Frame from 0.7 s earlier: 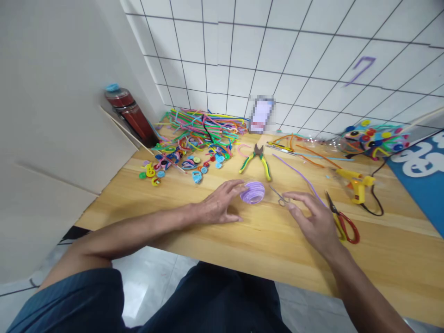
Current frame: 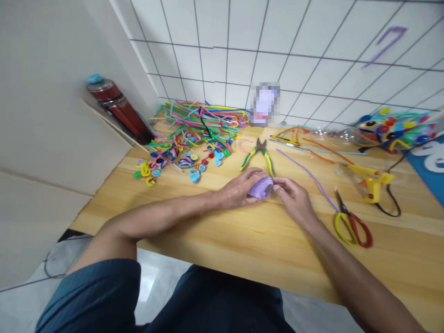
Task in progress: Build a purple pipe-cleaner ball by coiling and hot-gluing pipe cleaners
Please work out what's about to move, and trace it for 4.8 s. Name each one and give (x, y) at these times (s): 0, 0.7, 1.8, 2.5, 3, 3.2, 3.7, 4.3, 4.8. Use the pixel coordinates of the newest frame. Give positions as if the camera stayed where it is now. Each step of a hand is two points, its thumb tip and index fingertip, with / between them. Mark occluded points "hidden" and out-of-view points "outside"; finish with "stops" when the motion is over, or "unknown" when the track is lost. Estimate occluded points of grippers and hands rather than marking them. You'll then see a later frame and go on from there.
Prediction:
coiled purple pipe-cleaner ball: (262, 189) (257, 182) (257, 184) (258, 184) (258, 182) (259, 182) (259, 179) (260, 180) (261, 174)
long purple pipe cleaner: (314, 178) (308, 173) hidden (290, 175) (301, 149) (309, 161) (295, 153) (304, 160) (300, 160)
left hand: (259, 200)/(269, 177) (262, 197)/(266, 172) (261, 198)/(266, 174) (257, 195)/(263, 173) (258, 194)/(261, 172) (258, 194)/(261, 171) (257, 192)/(259, 169) (257, 191)/(261, 170) (259, 192)/(264, 169)
right hand: (273, 185)/(268, 181) (307, 173)/(308, 172) unknown

